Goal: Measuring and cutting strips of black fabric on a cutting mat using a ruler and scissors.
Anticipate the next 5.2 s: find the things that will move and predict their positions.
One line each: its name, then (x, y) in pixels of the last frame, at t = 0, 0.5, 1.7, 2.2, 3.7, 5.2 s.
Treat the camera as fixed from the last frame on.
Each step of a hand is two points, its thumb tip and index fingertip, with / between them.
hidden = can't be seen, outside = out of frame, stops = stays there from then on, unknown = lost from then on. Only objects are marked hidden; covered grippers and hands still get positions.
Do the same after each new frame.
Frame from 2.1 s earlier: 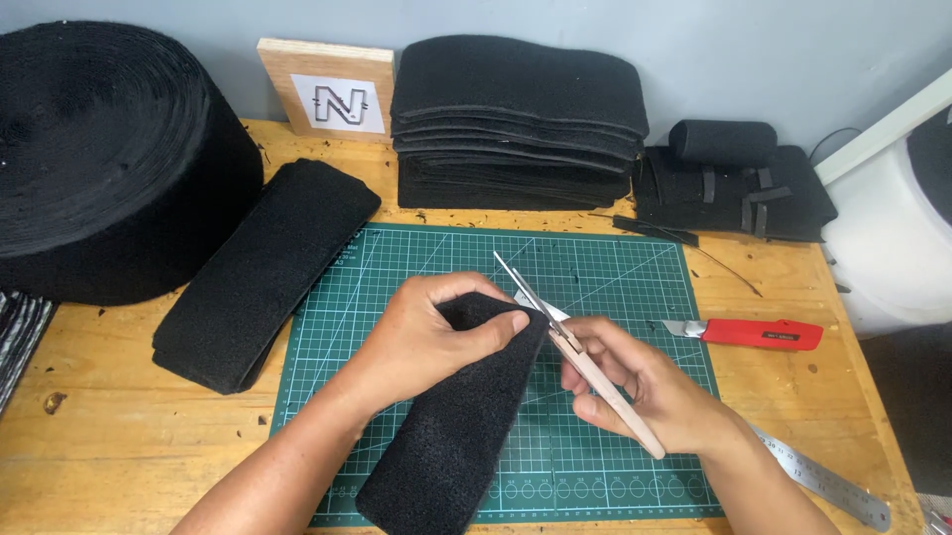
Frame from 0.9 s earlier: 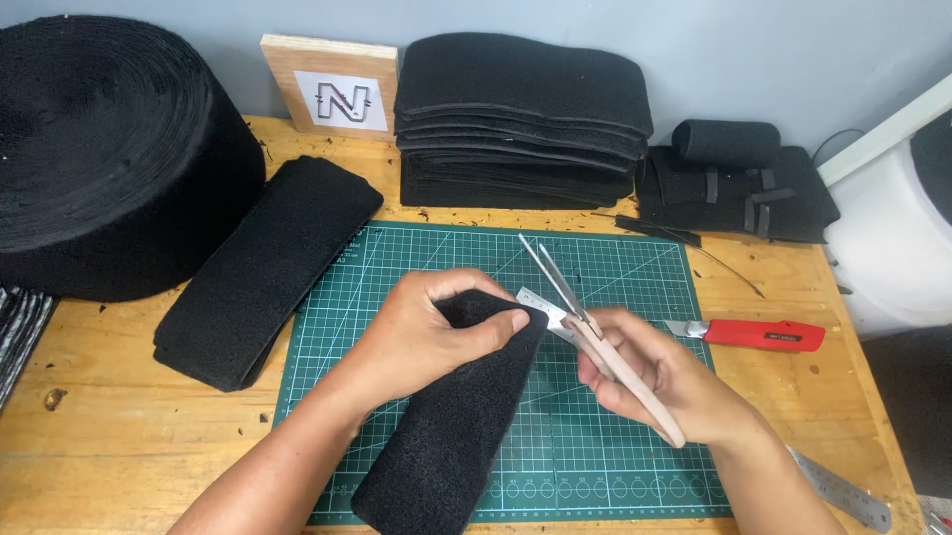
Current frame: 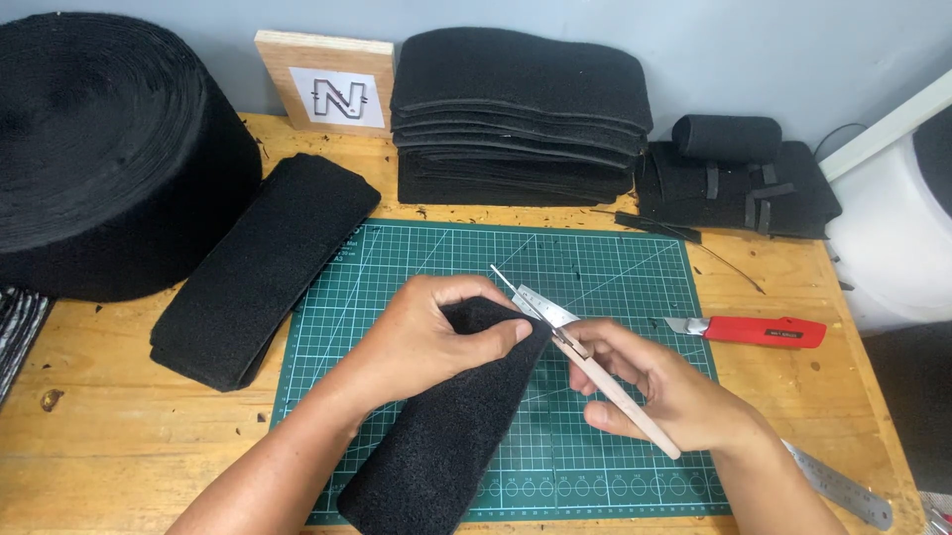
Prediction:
scissors with pale pink handles: (577, 354) (576, 354) (614, 286) (628, 274) (621, 280) (562, 336)
single black fabric strip: (442, 419) (441, 419) (490, 417) (511, 407) (481, 411) (462, 416)
left hand: (528, 329)/(523, 326) (525, 331)/(528, 324) (538, 307)/(545, 289) (523, 300)/(528, 295) (523, 296)/(533, 283) (528, 308)/(526, 310)
right hand: (589, 417)/(555, 340) (581, 415)/(555, 343) (567, 341)/(584, 278) (582, 319)/(606, 262) (582, 325)/(611, 268) (547, 394)/(544, 332)

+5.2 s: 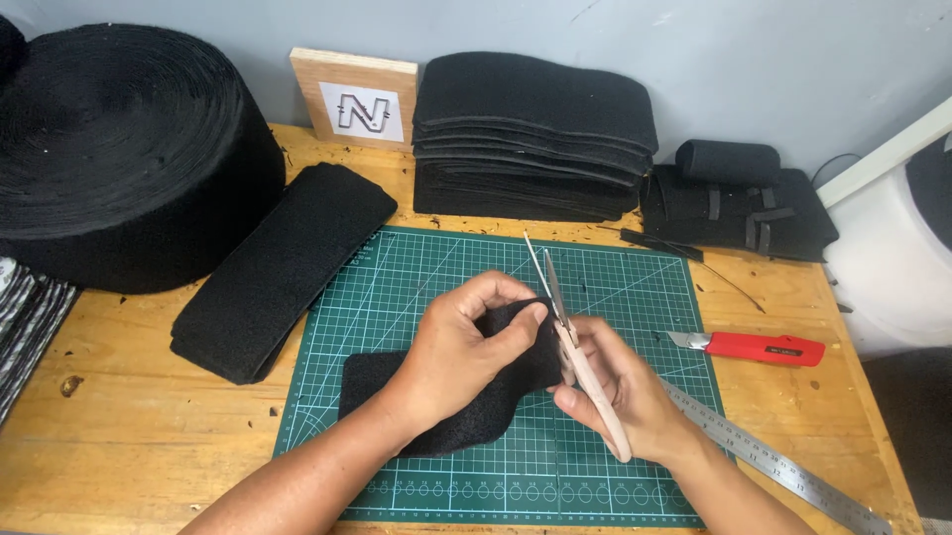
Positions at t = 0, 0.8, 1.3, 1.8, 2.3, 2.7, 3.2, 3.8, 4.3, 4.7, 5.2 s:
scissors with pale pink handles: (570, 342) (570, 346) (569, 346) (568, 346) (566, 345) (567, 346) (566, 350) (567, 351) (567, 352) (586, 345) (576, 365)
left hand: (539, 311)/(537, 314) (540, 317)/(540, 317) (539, 317)/(539, 317) (539, 319)/(539, 319) (537, 316)/(538, 318) (538, 317)/(539, 319) (540, 323)/(538, 326) (538, 323)/(536, 329) (538, 327)/(538, 327) (543, 332)/(541, 334) (542, 345)/(543, 343)
right hand: (555, 396)/(552, 338) (558, 398)/(549, 334) (555, 397)/(547, 338) (555, 398)/(547, 344) (556, 395)/(545, 344) (557, 398)/(547, 342) (557, 403)/(548, 345) (556, 401)/(549, 348) (559, 406)/(550, 348) (579, 399)/(564, 342) (579, 422)/(556, 358)

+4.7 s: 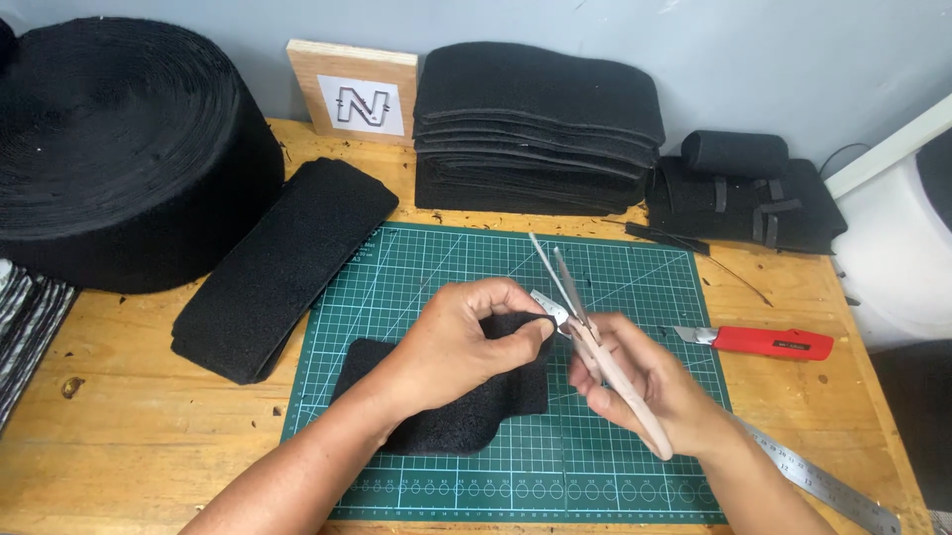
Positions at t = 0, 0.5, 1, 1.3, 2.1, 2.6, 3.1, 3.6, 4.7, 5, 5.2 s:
scissors with pale pink handles: (592, 342) (582, 362) (581, 363) (582, 363) (604, 317) (625, 306) (595, 314) (588, 323) (586, 341) stops
single black fabric strip: (463, 416) (462, 414) (461, 416) (461, 414) (470, 408) (502, 397) (506, 400) (501, 385) (503, 390) (499, 390) (491, 392)
left hand: (548, 329)/(546, 332) (548, 342)/(549, 341) (547, 344)/(546, 344) (548, 344)/(548, 342) (548, 330)/(555, 320) (557, 327)/(562, 305) (554, 323)/(557, 313) (544, 303)/(528, 300) (550, 311)/(550, 300) (539, 303)/(531, 301) (539, 302)/(533, 301)
right hand: (585, 397)/(570, 339) (585, 421)/(562, 355) (583, 423)/(561, 356) (583, 418)/(564, 356) (578, 372)/(575, 316) (585, 351)/(606, 296) (566, 362)/(583, 309) (566, 373)/(570, 313) (569, 391)/(559, 331) (579, 384)/(566, 322) (572, 385)/(565, 324)

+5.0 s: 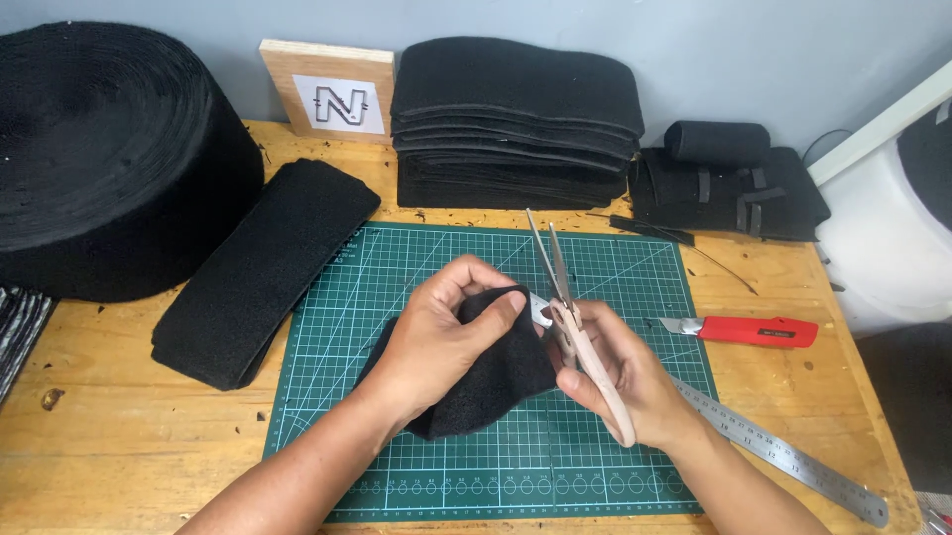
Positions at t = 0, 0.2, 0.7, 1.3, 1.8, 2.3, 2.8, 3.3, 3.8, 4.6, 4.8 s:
scissors with pale pink handles: (574, 327) (569, 328) (566, 335) (566, 334) (566, 336) (565, 337) (563, 337) (566, 333) (576, 343) (568, 352) (567, 353)
single black fabric strip: (480, 388) (472, 390) (452, 391) (477, 382) (478, 384) (480, 387) (482, 387) (481, 388) (469, 394) stops
left hand: (519, 299)/(511, 298) (519, 298)/(513, 297) (525, 304)/(528, 303) (527, 303)/(527, 299) (529, 306)/(533, 300) (528, 305)/(534, 301) (529, 306)/(534, 303) (532, 310)/(535, 308) (533, 322)/(538, 315) (535, 332)/(542, 325) (533, 331)/(542, 324)
right hand: (560, 379)/(548, 317) (553, 380)/(547, 319) (556, 389)/(545, 332) (558, 389)/(549, 337) (558, 389)/(545, 332) (555, 390)/(542, 336) (554, 391)/(544, 335) (555, 389)/(547, 336) (579, 400)/(554, 336) (570, 410)/(547, 344) (569, 410)/(548, 342)

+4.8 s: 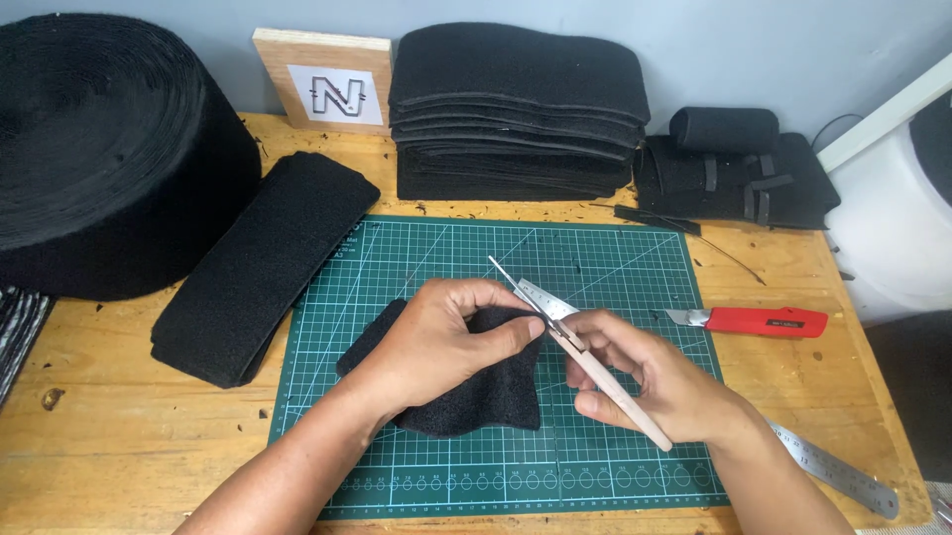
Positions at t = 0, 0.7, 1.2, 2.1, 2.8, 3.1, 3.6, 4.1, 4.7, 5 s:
scissors with pale pink handles: (573, 348) (572, 348) (569, 346) (566, 344) (570, 347) (570, 348) (573, 326) (636, 282) (731, 241) (752, 226)
single black fabric strip: (469, 397) (466, 398) (466, 397) (463, 397) (461, 395) (462, 395) (469, 388) (490, 378) (541, 323) (546, 264)
left hand: (538, 326)/(547, 319) (536, 326)/(544, 317) (535, 328)/(543, 317) (532, 325)/(537, 320) (533, 326)/(538, 321) (533, 325)/(538, 321) (534, 316)/(536, 313) (543, 310)/(553, 288) (512, 326)/(510, 290) (452, 237)/(444, 211)
right hand: (575, 406)/(553, 337) (572, 401)/(557, 351) (569, 399)/(554, 352) (566, 397)/(556, 343) (572, 405)/(549, 345) (570, 403)/(553, 348) (568, 387)/(559, 338) (585, 344)/(596, 274) (653, 286)/(705, 249) (679, 270)/(720, 229)

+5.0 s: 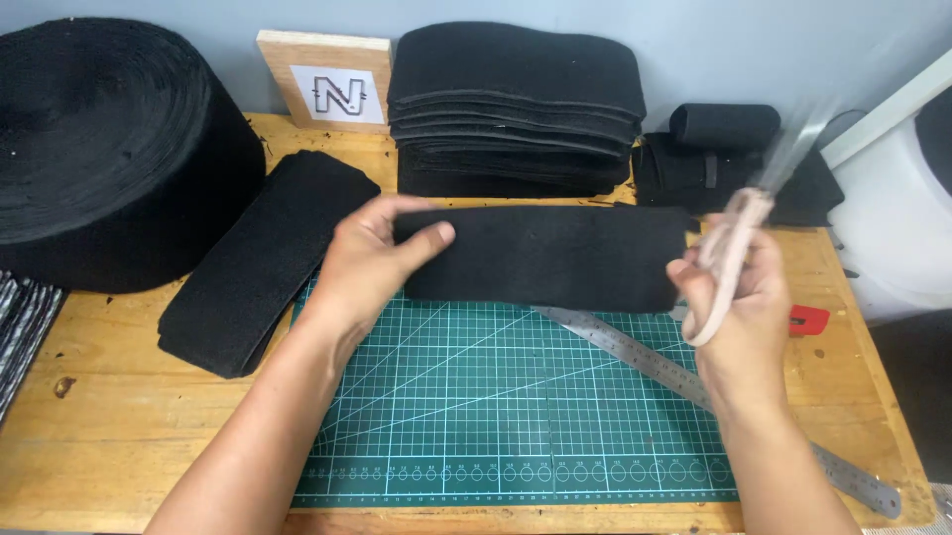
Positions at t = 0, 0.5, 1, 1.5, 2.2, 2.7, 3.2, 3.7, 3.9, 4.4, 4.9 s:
scissors with pale pink handles: (748, 220) (627, 270) (582, 302) (587, 297) (564, 329) (563, 330) (562, 330) (561, 330) (561, 330) (560, 330) (569, 321)
single black fabric strip: (543, 259) (524, 350) (517, 351) (516, 384) (505, 389) (503, 394) stops
left hand: (450, 232)/(442, 207) (495, 279)/(501, 268) (502, 271)/(501, 259) (517, 292)/(524, 290) stops
right hand: (675, 265)/(716, 224) (598, 316)/(600, 270) (567, 370)/(559, 314) (572, 347)/(561, 307) (560, 385)/(546, 326) (562, 387)/(543, 328) (559, 386)/(542, 328) (558, 381)/(543, 328) (558, 381)/(543, 328) (553, 381)/(543, 332) (562, 375)/(551, 319)

